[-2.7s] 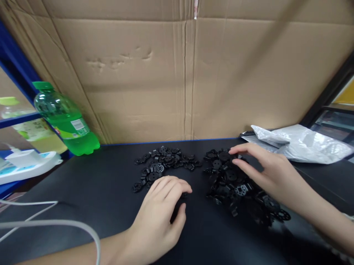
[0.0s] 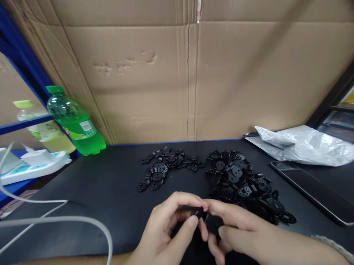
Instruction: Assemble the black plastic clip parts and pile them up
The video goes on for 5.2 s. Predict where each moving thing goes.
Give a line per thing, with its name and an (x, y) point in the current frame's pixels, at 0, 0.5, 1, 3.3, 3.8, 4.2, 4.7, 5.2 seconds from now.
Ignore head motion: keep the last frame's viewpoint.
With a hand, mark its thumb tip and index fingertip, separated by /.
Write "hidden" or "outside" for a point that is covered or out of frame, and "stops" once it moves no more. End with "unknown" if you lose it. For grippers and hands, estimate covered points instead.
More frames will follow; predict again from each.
black plastic hinged clip: (207, 219) (216, 229) (250, 194) hidden hidden hidden hidden hidden
black plastic hinged clip: hidden hidden hidden (205, 235) (204, 241) (205, 239) (209, 234) (214, 243)
left hand: (197, 216)/(207, 209) (198, 224)/(202, 241) (191, 228)/(210, 240) (210, 249)/(219, 232) (217, 253)/(219, 238) (221, 261)/(219, 234) (218, 247)/(218, 228) (208, 243)/(221, 238)
right hand: (217, 245)/(192, 222) (222, 250)/(194, 235) (242, 195)/(229, 193) unknown

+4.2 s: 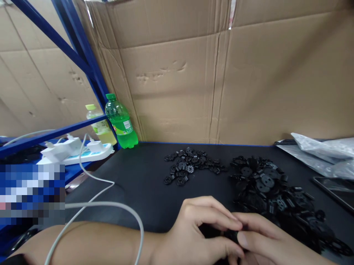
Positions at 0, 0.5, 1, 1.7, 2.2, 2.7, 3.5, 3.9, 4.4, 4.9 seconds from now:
black plastic hinged clip: (232, 236) (236, 232) (243, 240) (231, 216) (231, 219) (230, 220) (238, 237) (244, 246) hidden hidden
left hand: (249, 260)/(247, 233) (245, 247)/(246, 229) (235, 240)/(251, 236) (224, 218)/(236, 215) (225, 222)/(236, 217) (224, 224)/(234, 218) (225, 229)/(238, 257) (223, 228)/(240, 261) (216, 227)/(238, 251) (224, 231)/(244, 250)

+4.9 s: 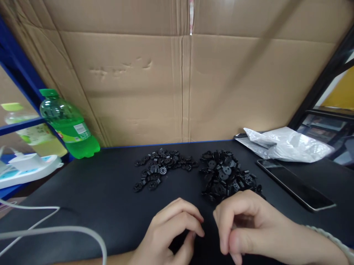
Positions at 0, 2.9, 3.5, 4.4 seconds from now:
black plastic hinged clip: hidden (188, 196) (199, 228) (198, 224)
left hand: (191, 228)/(206, 240) (186, 203)/(192, 193) (208, 241)/(209, 222) (209, 232)/(205, 220)
right hand: (227, 242)/(219, 258) (192, 222)/(191, 234) (192, 226)/(182, 227) (194, 221)/(176, 203)

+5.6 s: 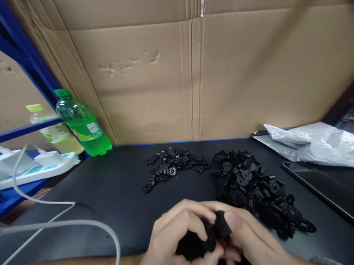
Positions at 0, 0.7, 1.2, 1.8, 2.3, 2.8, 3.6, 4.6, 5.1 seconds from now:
black plastic hinged clip: (217, 230) (210, 223) (216, 240) (287, 226) hidden hidden hidden hidden hidden
black plastic hinged clip: (149, 185) (149, 185) (149, 185) (149, 185) (149, 185) (144, 190) outside outside outside
left hand: (221, 246)/(208, 249) (205, 216)/(190, 213) (198, 231)/(203, 251) (199, 222)/(211, 224) (200, 229)/(213, 232) (148, 191)/(146, 187) outside outside outside
right hand: (224, 207)/(193, 214) (222, 228)/(200, 196) (218, 231)/(216, 235) (286, 219)/(287, 234) outside unknown

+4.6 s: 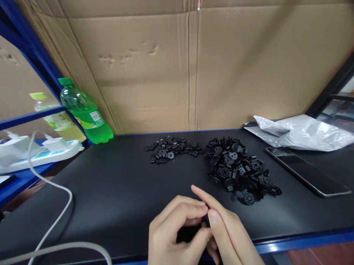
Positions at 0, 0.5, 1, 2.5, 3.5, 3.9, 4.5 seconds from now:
black plastic hinged clip: (206, 220) (207, 216) (197, 212) (227, 201) (220, 181) (213, 177) hidden
black plastic hinged clip: hidden hidden hidden hidden hidden (158, 161) (159, 185)
left hand: (206, 221)/(211, 219) (210, 224)/(211, 220) (189, 220)/(180, 214) (155, 161)/(158, 160) (159, 171)/(163, 166) (154, 165)/(158, 162) (168, 186)/(166, 186)
right hand: (209, 209)/(194, 190) (213, 199)/(192, 193) (209, 207)/(199, 207) (235, 207)/(229, 203) (232, 188)/(221, 181) (227, 200)/(215, 194) (199, 216)/(188, 222)

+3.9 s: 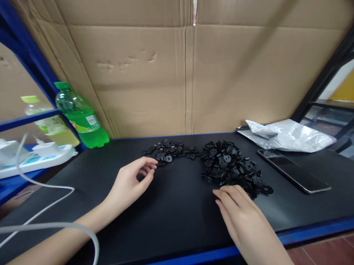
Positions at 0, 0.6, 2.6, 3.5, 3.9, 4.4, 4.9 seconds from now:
black plastic hinged clip: (157, 164) (158, 188) (196, 217) (197, 201) (222, 192) hidden hidden
left hand: (152, 169)/(156, 166) (167, 189)/(165, 190) (201, 221)/(199, 209) (185, 204)/(180, 201) (208, 215)/(219, 209) (164, 195)/(170, 182) (159, 166)/(158, 162)
right hand: (224, 200)/(213, 195) (198, 217)/(188, 223) (202, 207)/(182, 198) (210, 193)/(196, 188) (233, 195)/(226, 191) (262, 198)/(251, 196) (211, 205)/(203, 221)

